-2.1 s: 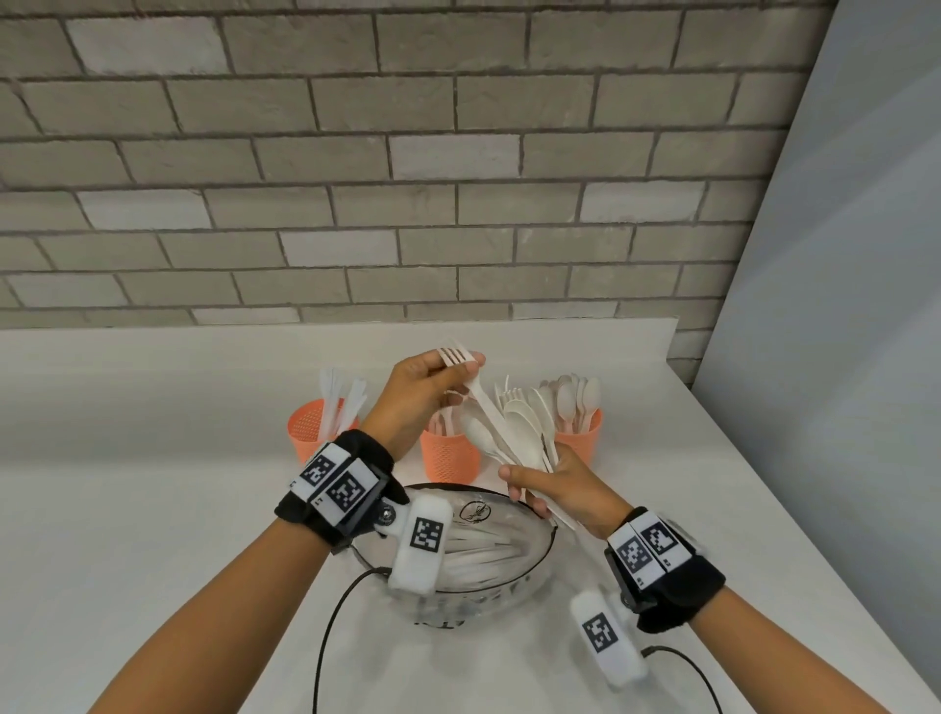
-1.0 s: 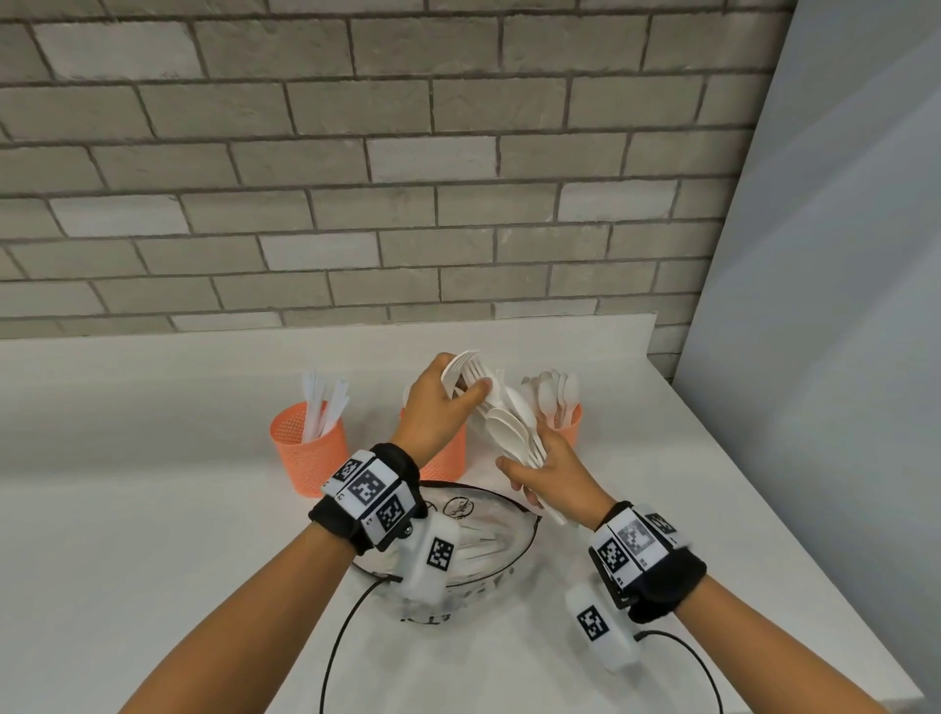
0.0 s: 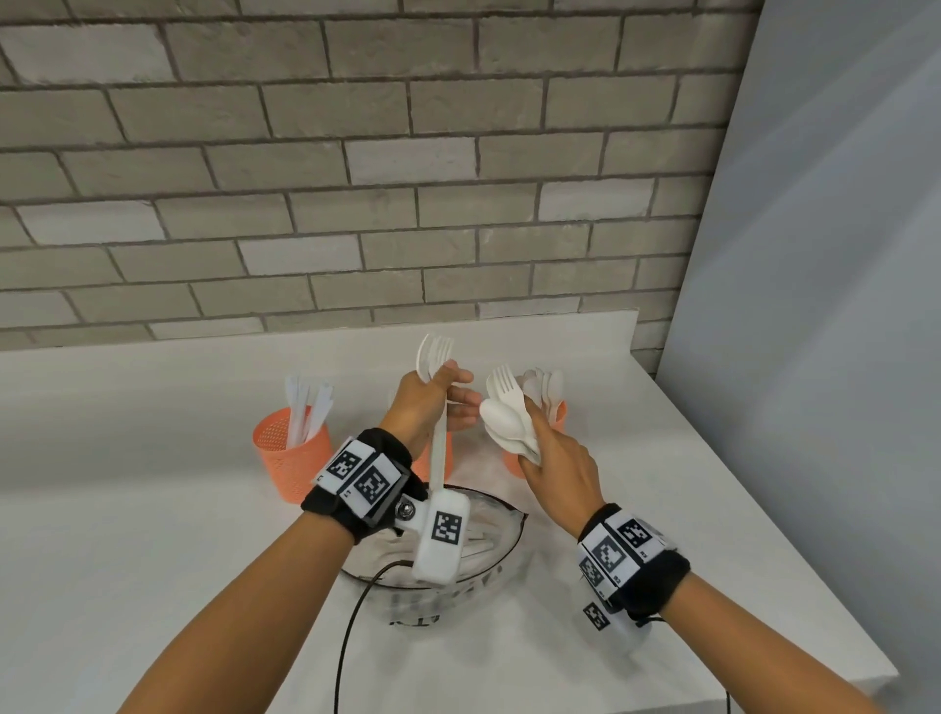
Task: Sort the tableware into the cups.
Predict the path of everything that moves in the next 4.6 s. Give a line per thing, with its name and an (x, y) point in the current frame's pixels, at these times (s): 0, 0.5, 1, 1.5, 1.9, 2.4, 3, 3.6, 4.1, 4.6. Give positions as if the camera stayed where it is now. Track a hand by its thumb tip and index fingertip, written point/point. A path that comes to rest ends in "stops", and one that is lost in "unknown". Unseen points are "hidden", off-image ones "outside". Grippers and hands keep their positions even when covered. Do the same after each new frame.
bunch of white plastic forks: (438, 395) (470, 370) (452, 384) (388, 341) (361, 366) (383, 379) (392, 395) (415, 396) hidden hidden
bunch of white plastic spoons and forks: (512, 424) (515, 426) (513, 426) (527, 410) (555, 392) (586, 343) (558, 368) (556, 375) (541, 387) (540, 391)
left hand: (453, 360)/(472, 378) (507, 379)/(495, 375) (489, 374)/(486, 377) (387, 300)/(398, 317) (364, 323)/(380, 356) (385, 354)/(403, 367) (399, 381)/(388, 373) (387, 374)/(393, 372) (420, 373)/(407, 378) (432, 382)/(400, 376)
right hand: (521, 448)/(523, 388) (524, 451)/(525, 387) (524, 448)/(522, 386) (518, 430)/(521, 421) (524, 394)/(531, 398) (552, 334)/(562, 351) (527, 363)/(540, 365) (526, 372)/(568, 342) (536, 371)/(532, 371) (506, 383)/(521, 360)

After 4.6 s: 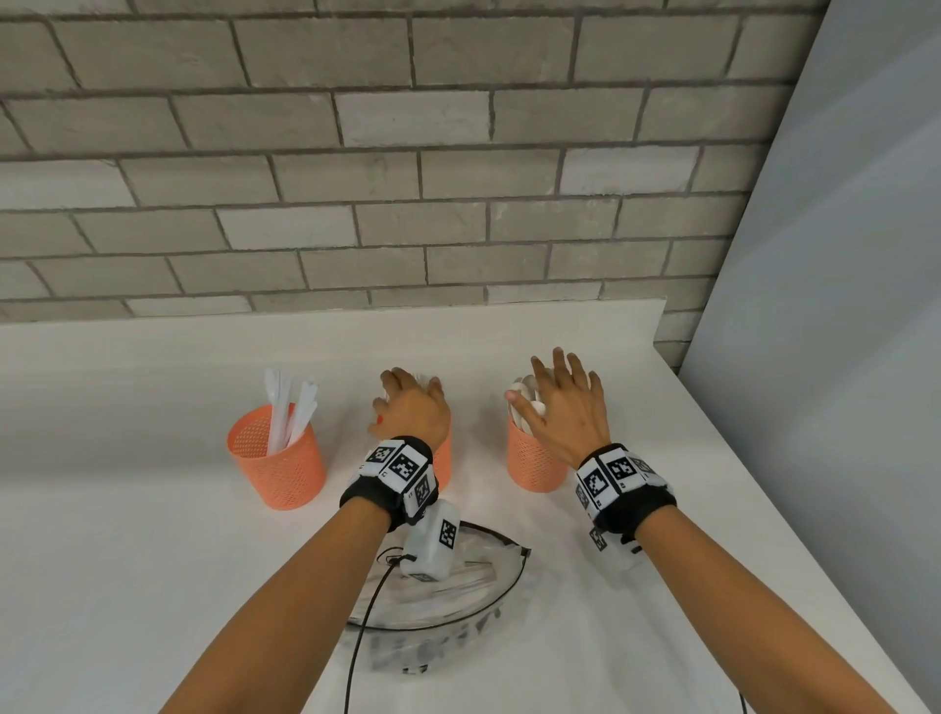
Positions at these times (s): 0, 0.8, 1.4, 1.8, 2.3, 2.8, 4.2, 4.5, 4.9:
clear zippered pouch: (438, 601) (421, 597) (408, 591) (406, 594) (404, 597) (409, 590) (411, 599) stops
bunch of mixed white plastic cutlery: hidden hidden (392, 577) (391, 568) (398, 562) (399, 551) (400, 558) (405, 553) (403, 538)
left hand: (431, 382)/(395, 372) (408, 464)/(409, 470) (350, 621)/(346, 532) (321, 602)/(346, 522) (318, 583)/(349, 518) (317, 579)/(346, 516) (316, 551)/(332, 501) (308, 555)/(335, 508) (320, 559)/(314, 523)
right hand: (516, 391)/(533, 359) (422, 608)/(417, 602) (421, 616)/(408, 533) (417, 606)/(402, 530) (413, 596)/(416, 538) (403, 592)/(410, 541) (406, 594)/(399, 559) (401, 583)/(393, 543) (395, 586)/(392, 525)

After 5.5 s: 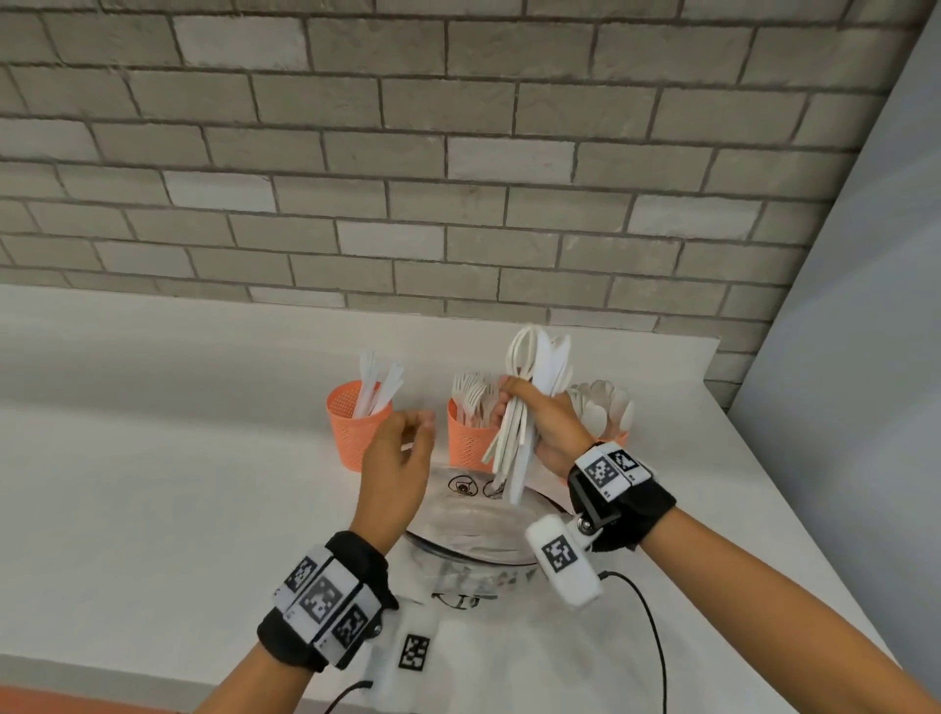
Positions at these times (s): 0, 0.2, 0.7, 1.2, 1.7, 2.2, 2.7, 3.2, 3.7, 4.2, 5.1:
bunch of mixed white plastic cutlery: (525, 409) (541, 382) (528, 381) (533, 374) (530, 390) (522, 388) (567, 376) (557, 401) (547, 416) (544, 412) (536, 409)
bunch of white plastic knives: hidden hidden hidden hidden hidden hidden hidden (546, 379) (497, 368) (495, 364) (503, 362)
left hand: (426, 419)/(434, 416) (448, 415)/(476, 424) (471, 394)/(515, 405) (491, 387)/(519, 403) (500, 421)/(515, 417) (496, 418)/(516, 413) (531, 371)/(533, 367) (552, 386)/(542, 386) (484, 332)/(486, 335) (533, 376)/(525, 362) (492, 332)/(513, 350)
right hand: (497, 380)/(503, 389) (517, 345)/(524, 351) (497, 357)/(503, 365) (487, 382)/(503, 367) (480, 401)/(495, 383) (482, 405)/(488, 403) (535, 396)/(542, 385) (531, 426)/(534, 405) (526, 448)/(529, 438) (524, 443)/(526, 431) (515, 440)/(520, 442)

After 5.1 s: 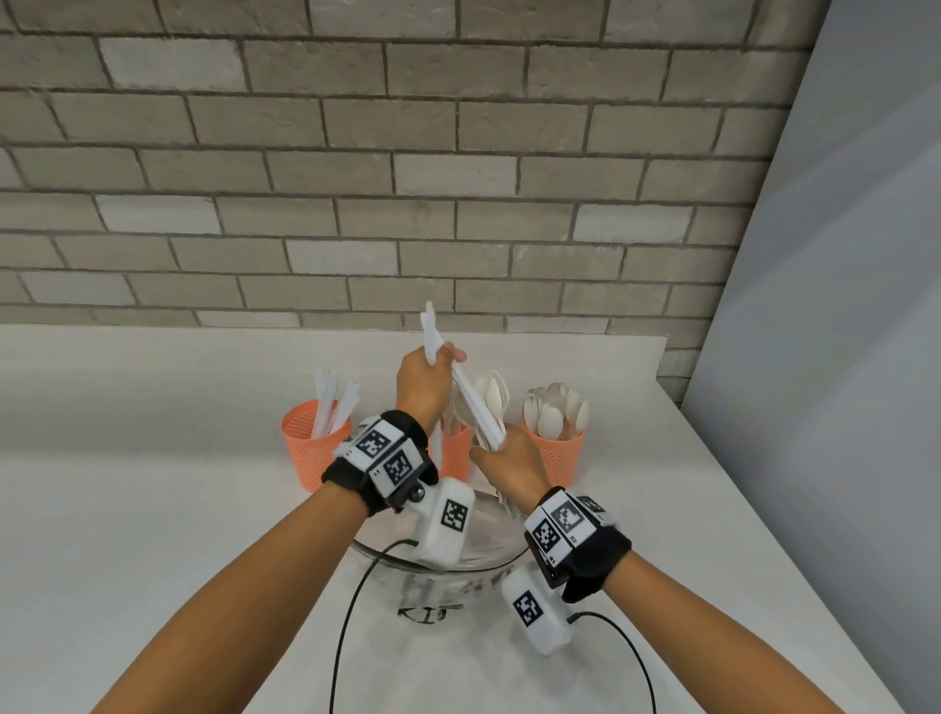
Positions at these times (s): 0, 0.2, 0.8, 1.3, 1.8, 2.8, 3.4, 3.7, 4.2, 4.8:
bunch of mixed white plastic cutlery: (493, 415) (489, 425) (482, 426) (473, 429) (478, 430) (509, 454) (517, 451) stops
bunch of white plastic knives: (456, 371) (394, 345) (279, 344) (314, 386) (317, 391) (326, 402) stops
bunch of white plastic forks: hidden hidden hidden hidden hidden (430, 429) (455, 410) (460, 420) (445, 417) (447, 415)
left hand: (443, 342)/(465, 359) (386, 312)/(398, 317) (288, 316)/(298, 346) (311, 374)/(309, 364) (345, 345)/(342, 336) (467, 402)/(462, 410) (465, 403)/(478, 413) (478, 413)/(484, 424) (442, 381)/(462, 397) (475, 394)/(474, 404)
right hand: (474, 447)/(478, 448) (468, 439)/(474, 446) (453, 423)/(451, 424) (452, 412)/(438, 416) (460, 413)/(446, 419) (491, 440)/(474, 442) (495, 440)/(472, 433) (494, 441)/(480, 448) (498, 441)/(479, 437) (504, 443)/(480, 438)

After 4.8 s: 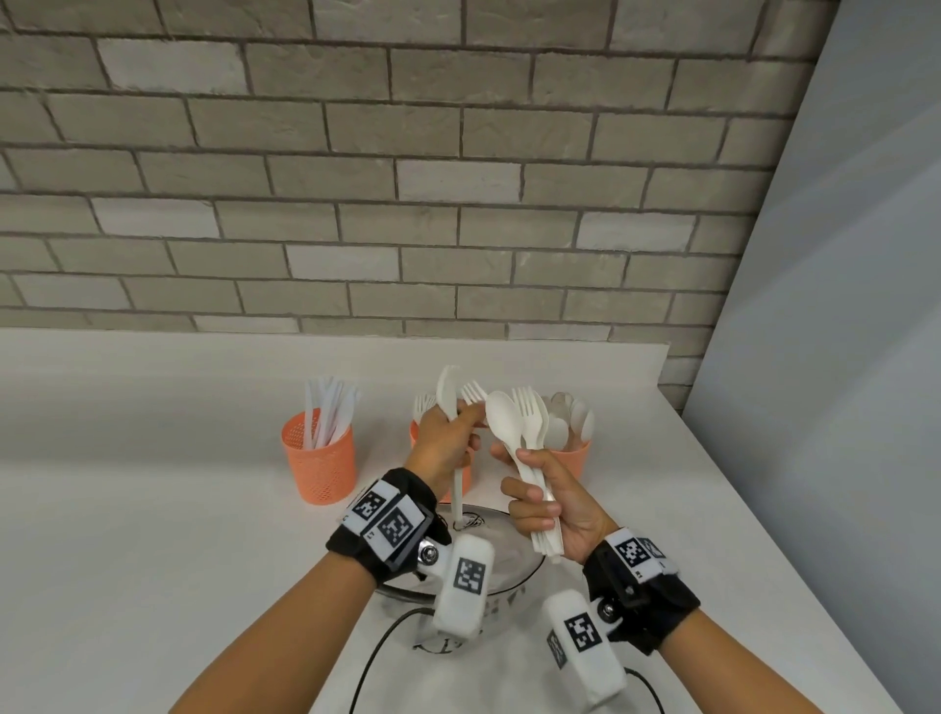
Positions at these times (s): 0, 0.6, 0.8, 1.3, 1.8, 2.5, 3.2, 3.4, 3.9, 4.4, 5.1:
bunch of mixed white plastic cutlery: (528, 459) (530, 475) (536, 476) (542, 475) (531, 451) (529, 454) (526, 453) (527, 459) (528, 457) (524, 455) (519, 455)
bunch of white plastic forks: (453, 427) (411, 377) (428, 387) (471, 395) (457, 420) (471, 392) (452, 405) (461, 408) (454, 388) (448, 378) (447, 376)
left hand: (482, 406)/(481, 416) (402, 343)/(421, 358) (462, 369)/(458, 383) (500, 401)/(496, 406) (496, 404)/(496, 405) (497, 406)/(504, 408) (488, 398)/(485, 413) (492, 406)/(501, 429) (480, 360)/(491, 393) (472, 332)/(490, 379) (484, 346)/(486, 373)
right hand: (515, 459)/(489, 452) (507, 472)/(503, 484) (510, 468)/(502, 479) (512, 476)/(502, 478) (508, 461)/(505, 464) (506, 467)/(498, 482) (507, 452)/(481, 462) (508, 451)/(479, 463) (514, 443)/(472, 461) (505, 448)/(466, 459) (500, 452)/(466, 467)

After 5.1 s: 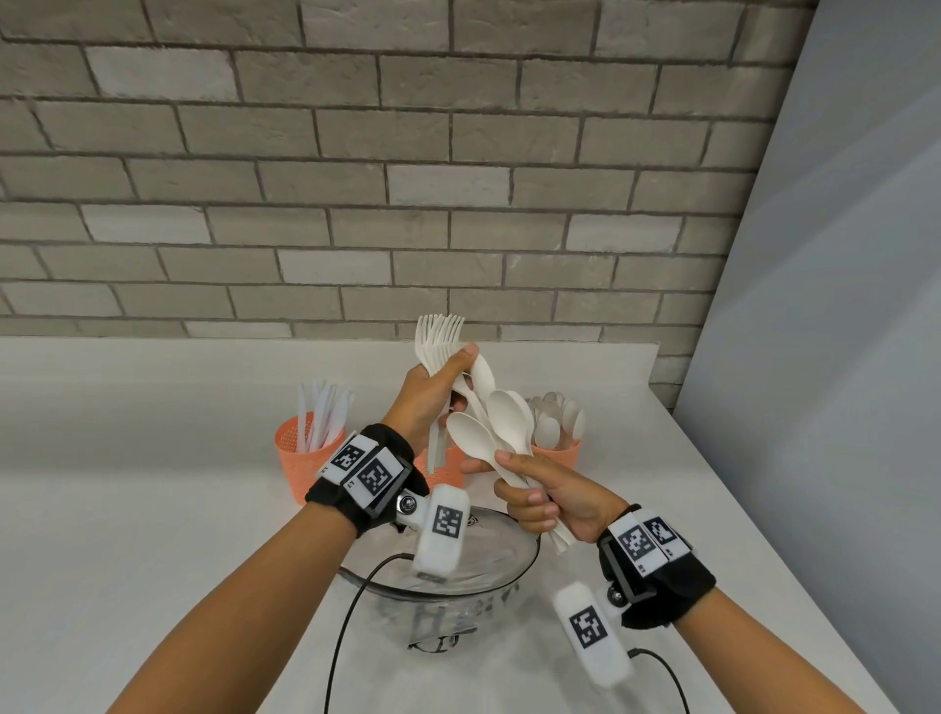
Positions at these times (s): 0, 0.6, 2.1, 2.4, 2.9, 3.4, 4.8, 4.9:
bunch of mixed white plastic cutlery: (510, 453) (520, 458) (609, 385) (598, 392) (590, 396) (574, 397) hidden hidden
bunch of white plastic forks: (438, 377) (442, 389) (423, 366) (428, 372) (421, 383) (438, 394) hidden hidden
left hand: (475, 347)/(477, 373) (470, 361)/(481, 385) (434, 339)/(451, 360) (436, 346)/(459, 364) (439, 365)/(446, 368) (451, 385)/(439, 361) (468, 408)/(434, 378) (469, 413)/(434, 382)
right hand: (492, 450)/(458, 466) (502, 452)/(475, 465) (584, 364)/(571, 375) (581, 369)/(570, 380) (567, 378)/(561, 390) (552, 394)/(588, 369) (543, 401)/(542, 394) (542, 402)/(539, 392)

